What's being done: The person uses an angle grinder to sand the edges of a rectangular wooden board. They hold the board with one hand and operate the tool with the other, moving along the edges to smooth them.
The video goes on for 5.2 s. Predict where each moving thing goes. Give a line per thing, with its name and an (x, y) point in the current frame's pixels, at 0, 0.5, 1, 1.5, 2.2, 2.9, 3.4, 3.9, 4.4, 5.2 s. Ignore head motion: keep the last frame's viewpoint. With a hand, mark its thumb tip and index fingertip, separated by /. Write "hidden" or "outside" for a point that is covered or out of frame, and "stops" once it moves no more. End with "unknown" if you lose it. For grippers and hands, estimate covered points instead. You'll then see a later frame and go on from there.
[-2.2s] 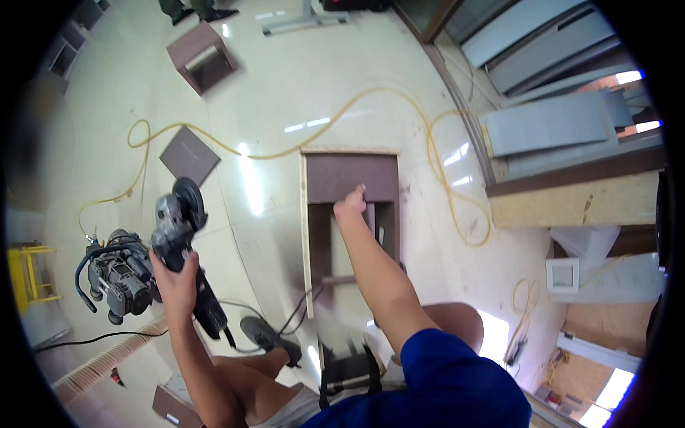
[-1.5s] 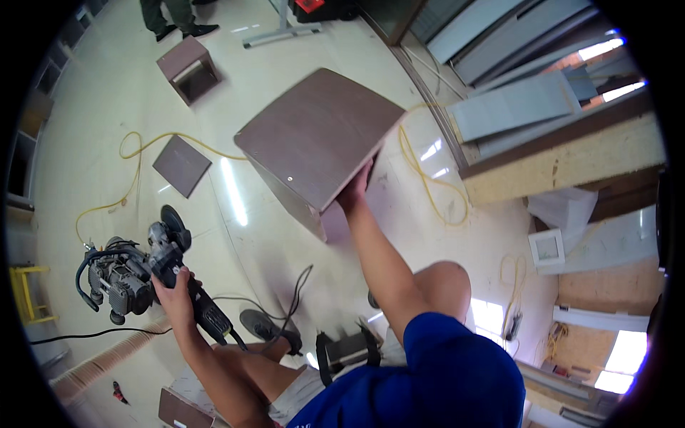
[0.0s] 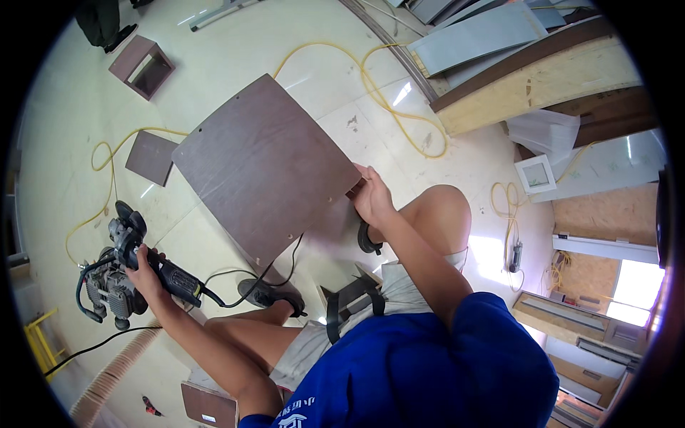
brown wooden cabinet: (265, 171) (262, 173) (265, 140) (265, 140) (265, 140) (267, 137) (268, 137) (267, 139) (268, 139) (254, 146)
black corded angle grinder: (153, 262) (151, 268) (156, 272) (413, 145) (409, 141) (409, 152) (406, 151) (402, 150) (398, 163) (394, 169)
left hand: (143, 243)/(138, 248) (143, 247)/(135, 253) (155, 263)/(136, 261) (423, 208)/(407, 157) (214, 184)/(226, 197) (228, 178)/(230, 192) (229, 178)/(232, 192) (228, 179)/(233, 190) (224, 181)/(228, 190) (205, 191)/(209, 187)
right hand: (364, 167)/(345, 166) (339, 195)/(340, 183) (351, 162)/(353, 146) (401, 174)/(397, 163) (403, 130)/(398, 134) (406, 140)/(395, 145) (407, 141)/(392, 148) (405, 140)/(387, 150) (398, 150)/(383, 155) (391, 160)/(374, 165)

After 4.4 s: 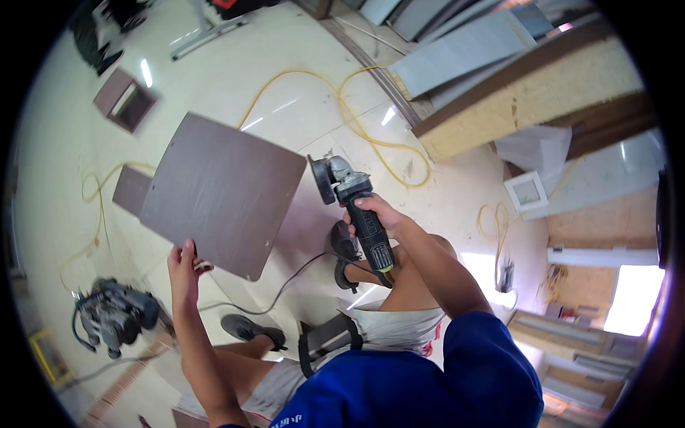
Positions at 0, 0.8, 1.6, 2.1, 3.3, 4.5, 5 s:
brown wooden cabinet: (225, 195) (213, 201) (212, 205) (215, 204) (220, 202) (219, 198) (218, 207)
black corded angle grinder: (359, 212) (353, 220) (350, 208) (347, 216) (344, 239) (340, 232) (363, 201)
left hand: (187, 239)/(193, 245) (171, 247)/(177, 240) (172, 256)/(176, 249) (172, 255)/(177, 252) (177, 255)/(181, 252) (185, 242)/(190, 244) (163, 242)/(175, 242)
right hand: (357, 199)/(344, 203) (348, 212)/(333, 216) (348, 205)/(337, 210) (348, 215)/(338, 219) (344, 244)/(330, 239) (343, 230)/(328, 228) (373, 181)/(355, 175)

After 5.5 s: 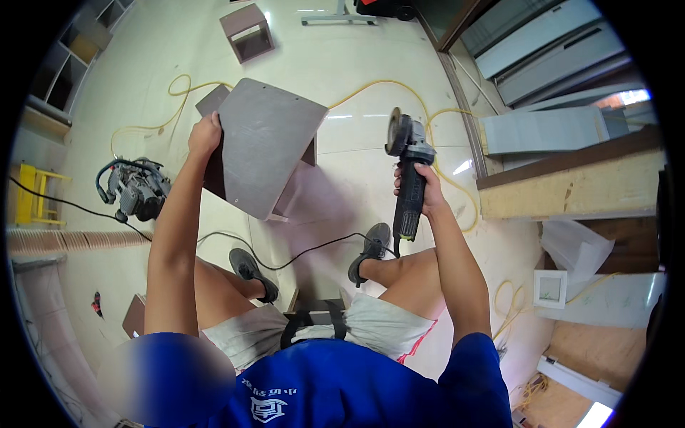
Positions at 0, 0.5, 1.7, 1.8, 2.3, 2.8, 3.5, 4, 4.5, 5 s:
black corded angle grinder: (411, 171) (384, 154) (381, 152) (381, 152) (381, 153) (386, 151) (385, 153) (371, 158) stops
left hand: (218, 113)/(212, 123) (234, 128)/(218, 128) (244, 135)/(225, 122) (243, 135)/(224, 122) (243, 134)/(224, 120) (244, 135)/(225, 121) (240, 137)/(222, 124) (232, 139)/(216, 125) stops
right hand: (416, 163)/(399, 165) (387, 140)/(376, 150) (384, 134)/(372, 149) (384, 135)/(374, 149) (383, 133)/(373, 149) (388, 130)/(376, 147) (386, 134)/(376, 149) (369, 137)/(362, 154) stops

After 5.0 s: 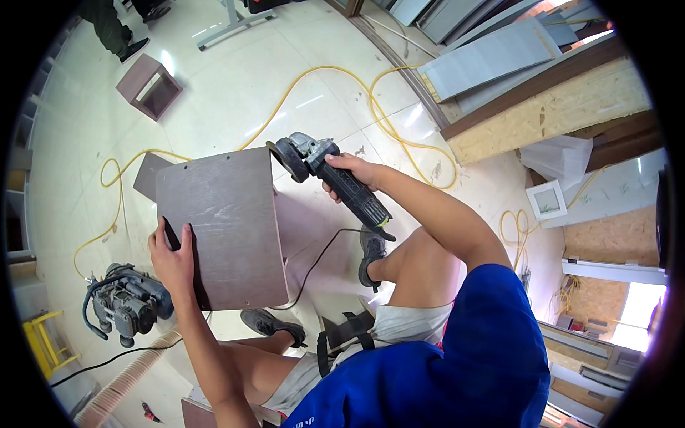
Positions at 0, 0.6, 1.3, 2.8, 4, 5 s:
black corded angle grinder: (335, 178) (334, 183) (330, 198) (338, 168) (344, 171) (329, 211)
right hand: (325, 155)/(322, 177) (325, 162)/(324, 182) (323, 168)/(318, 190) (327, 143)/(327, 167) (331, 151)/(331, 170) (322, 175)/(315, 197)

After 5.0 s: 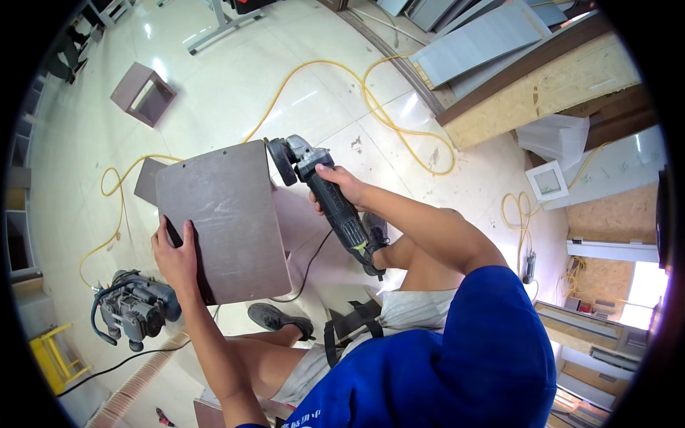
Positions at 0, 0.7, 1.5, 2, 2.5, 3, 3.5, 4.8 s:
black corded angle grinder: (326, 200) (328, 202) (331, 180) (338, 170) (329, 164) (327, 149) (336, 148) (329, 195)
right hand: (317, 164)/(312, 187) (318, 171)/(317, 191) (321, 156)/(320, 177) (329, 148)/(327, 170) (315, 144)/(318, 169) (314, 131)/(317, 155) (320, 130)/(326, 154) (317, 172)/(316, 189)

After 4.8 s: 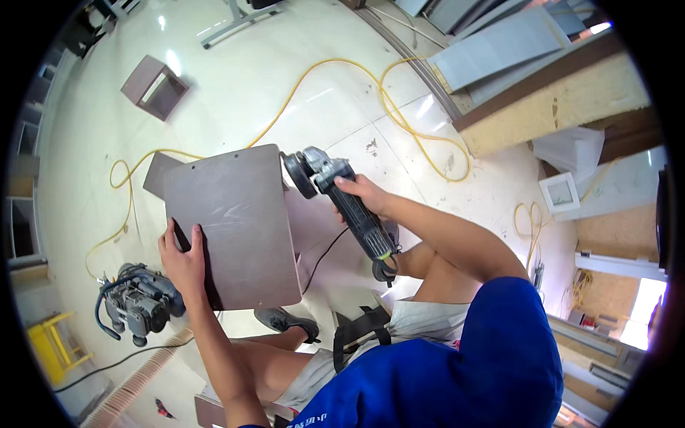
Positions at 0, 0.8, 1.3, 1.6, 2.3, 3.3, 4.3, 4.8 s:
black corded angle grinder: (345, 201) (342, 204) (338, 203) (336, 228) (340, 237) (346, 245) (364, 306) (363, 315)
right hand: (334, 177)/(332, 193) (341, 177)/(329, 199) (334, 176)/(327, 196) (340, 204)/(327, 222) (343, 208)/(328, 232) (349, 213)/(332, 242) (362, 295)/(354, 303) (358, 303)/(351, 311)

